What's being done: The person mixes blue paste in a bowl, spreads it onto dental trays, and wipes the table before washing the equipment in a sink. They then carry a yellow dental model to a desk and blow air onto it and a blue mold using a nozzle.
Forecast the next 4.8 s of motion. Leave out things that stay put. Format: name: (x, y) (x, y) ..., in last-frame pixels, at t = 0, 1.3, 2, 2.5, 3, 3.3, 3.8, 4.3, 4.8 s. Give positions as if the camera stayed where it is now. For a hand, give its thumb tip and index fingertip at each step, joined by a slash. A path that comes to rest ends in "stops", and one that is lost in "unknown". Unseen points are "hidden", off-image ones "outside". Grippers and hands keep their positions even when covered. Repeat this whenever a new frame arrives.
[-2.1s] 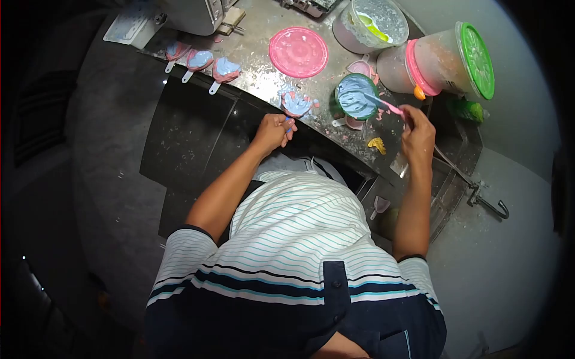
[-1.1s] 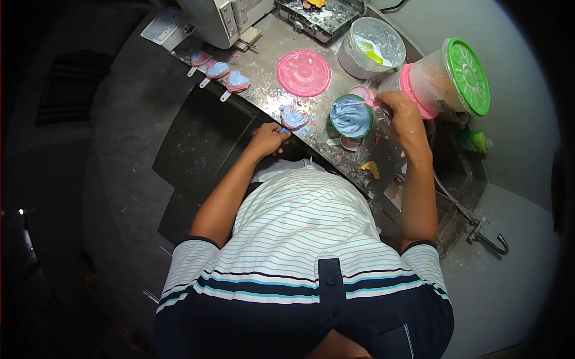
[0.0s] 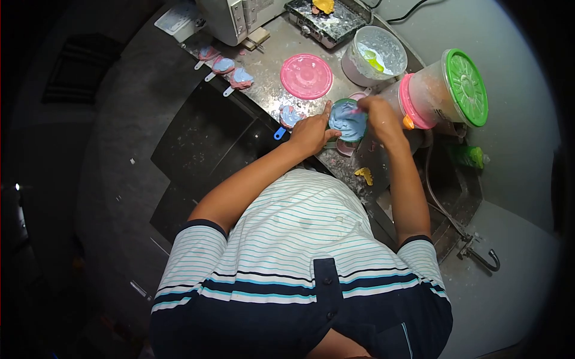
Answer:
green mixing bowl: (347, 121) (345, 119) (345, 119) (345, 119) (345, 119) (345, 119) (345, 119) (351, 112) (349, 97)
pink-handled spatula: (357, 110) (309, 124) (298, 121) (296, 116) (299, 127) (297, 119) (369, 129) (357, 128) (359, 118)
left hand: (340, 135)/(327, 102) (282, 125)/(285, 132) (283, 128)/(287, 136) unknown
right hand: (368, 112)/(362, 106) (321, 128)/(321, 127) (308, 128)/(309, 122) (306, 121)/(307, 115) (312, 140)/(308, 129) (310, 126)/(309, 118) (383, 130)/(386, 131) (359, 128)/(363, 133) (361, 119)/(363, 119)

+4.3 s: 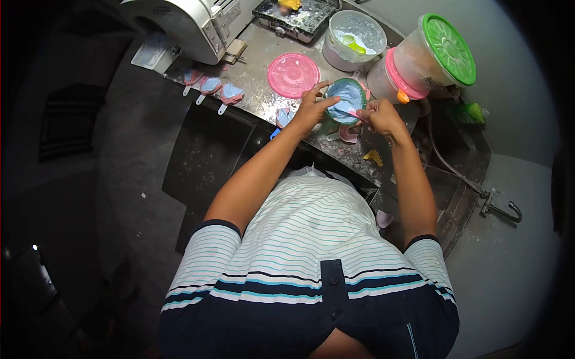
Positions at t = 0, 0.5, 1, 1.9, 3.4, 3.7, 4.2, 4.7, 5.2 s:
green mixing bowl: (345, 101) (337, 88) (349, 100) stops
pink-handled spatula: (355, 114) (354, 104) (365, 110) (358, 112) (334, 101) (337, 101) (341, 101) (339, 100) (361, 96)
blue-handled dental tray: (284, 118) (284, 118) (284, 118) (288, 120) (309, 96) (307, 94) (304, 91) (309, 94) (299, 105)
left hand: (338, 99)/(332, 87) (343, 80)/(337, 75) (337, 80)/(334, 96) (278, 127)/(281, 132) (291, 101)/(294, 108) (287, 98)/(290, 105) (283, 96)/(287, 103) (290, 98)/(294, 104) (283, 113)/(288, 118)
right hand: (357, 114)/(362, 118) (356, 105)/(358, 104) (371, 112)/(367, 121) (364, 112)/(360, 121) (345, 113)/(346, 102) (349, 112)/(349, 101) (351, 109)/(351, 102) (350, 109)/(350, 102) (366, 103)/(368, 105)

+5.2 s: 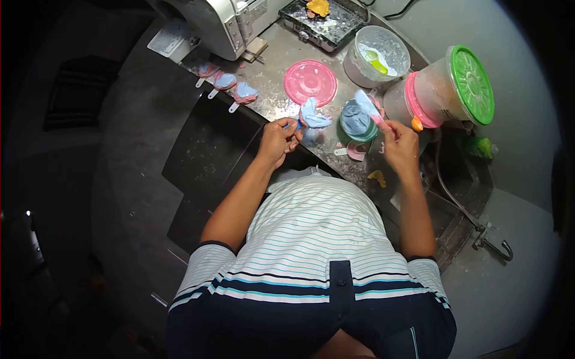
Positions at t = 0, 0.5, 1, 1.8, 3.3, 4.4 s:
green mixing bowl: (358, 121) (358, 121) (343, 119) (267, 66) (202, 97) (199, 96)
pink-handled spatula: (376, 118) (369, 127) (364, 121) (287, 87) (268, 125) (278, 130)
blue-handled dental tray: (313, 116) (280, 119) stops
left hand: (296, 123)/(299, 129) (268, 129)/(273, 130) (272, 111)/(268, 105) (262, 61)/(274, 42) (176, 80)/(200, 77) (177, 81)/(197, 78)
right hand: (380, 126)/(382, 128) (369, 127)/(373, 137) (369, 122)/(373, 125) (289, 92)/(296, 97) (264, 126)/(267, 139) (276, 137)/(279, 138)

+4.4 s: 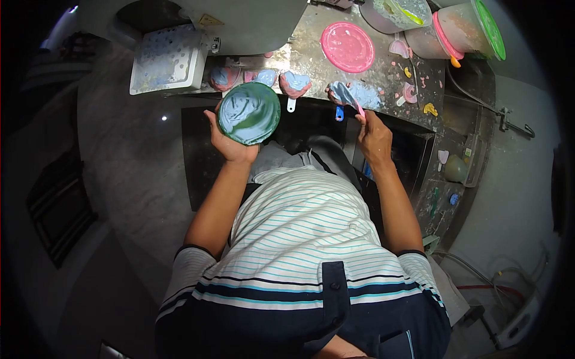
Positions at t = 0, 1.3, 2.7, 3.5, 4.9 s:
green mixing bowl: (249, 114) (327, 122) (305, 156) (318, 168) (423, 88)
pink-handled spatula: (358, 109) (378, 97) (368, 87) (372, 80) (429, 97)
left hand: (205, 113)/(231, 93) (302, 136)/(305, 114) (296, 173)/(289, 163) (310, 188)/(304, 173) (338, 106)/(338, 107)
right hand: (362, 117)/(365, 117) (385, 101)/(389, 95) (376, 91)/(373, 88) (380, 83)/(375, 76) (433, 100)/(432, 105)

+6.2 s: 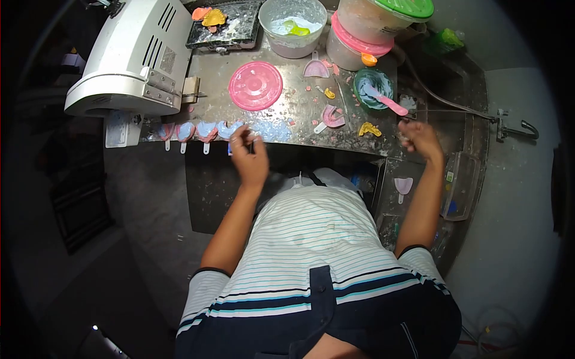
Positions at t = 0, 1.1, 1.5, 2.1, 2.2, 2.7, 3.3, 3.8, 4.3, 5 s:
green mixing bowl: (373, 89) (372, 88) (416, 103) (430, 101) (419, 99) (408, 103) (409, 98) (407, 101) (404, 108) (412, 107)
pink-handled spatula: (388, 102) (388, 102) (419, 120) (433, 114) (431, 114) (421, 113) (420, 115) (414, 125) (411, 130) (424, 123)
left hand: (259, 138)/(248, 126) (364, 90)/(357, 87) (410, 102)/(408, 100) (435, 92)/(423, 94) (427, 90)/(413, 90) (414, 97)/(388, 87) (414, 95)/(389, 89) (415, 98)/(397, 89) (414, 95)/(404, 100) (412, 87)/(404, 96)
right hand: (396, 122)/(400, 128) (401, 130)/(407, 121) (489, 131)/(504, 139) (436, 113)/(437, 108) (425, 110)/(425, 105) (420, 97)/(414, 105) (420, 97)/(418, 102) (407, 101)/(407, 104) (405, 110)/(401, 109) (414, 106)/(409, 102)

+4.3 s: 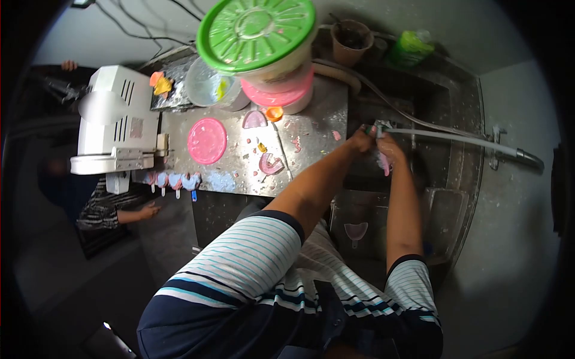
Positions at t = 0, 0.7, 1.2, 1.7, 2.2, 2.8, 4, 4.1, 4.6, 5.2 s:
green mixing bowl: (376, 136) (386, 134) (381, 136) (383, 130) (391, 240) (386, 246) stops
pink-handled spatula: (384, 162) (395, 155) (394, 140) (411, 167) (433, 224) hidden (342, 43) stops
round pink lid: (207, 141) (207, 141) (207, 141) (207, 141) (207, 141) (207, 141) (187, 89) (204, 77) stops
pale pink dental tray: (254, 119) (254, 119) (254, 119) (254, 119) (254, 119) (254, 119) (254, 119) (254, 119) (258, 118) (290, 138)
pale pink dental tray: (356, 232) (356, 232) (356, 232) (356, 232) (356, 232) (356, 232) (356, 232) (356, 232) (356, 232) (314, 163)
metal tap handle: (494, 162) (494, 162) (494, 162) (494, 162) (494, 162) (494, 162) (490, 166) (494, 175) (490, 186) (490, 186)
left hand: (377, 124)/(371, 129) (378, 114)/(374, 123) (371, 120)/(374, 134) (381, 135)/(381, 113) (390, 262)/(401, 257) (334, 205)/(341, 176) (209, 103)/(171, 82) (223, 92)/(190, 68) (225, 111)/(216, 112) (262, 154)/(259, 153)
right hand: (377, 139)/(374, 138) (385, 135)/(382, 130) (386, 139)/(384, 132) (409, 152)/(405, 152) (436, 217)/(435, 213) (339, 26)/(352, 30) (491, 157)/(497, 155) (499, 160)/(506, 162) (326, 177)/(333, 160) (299, 191)/(308, 180)

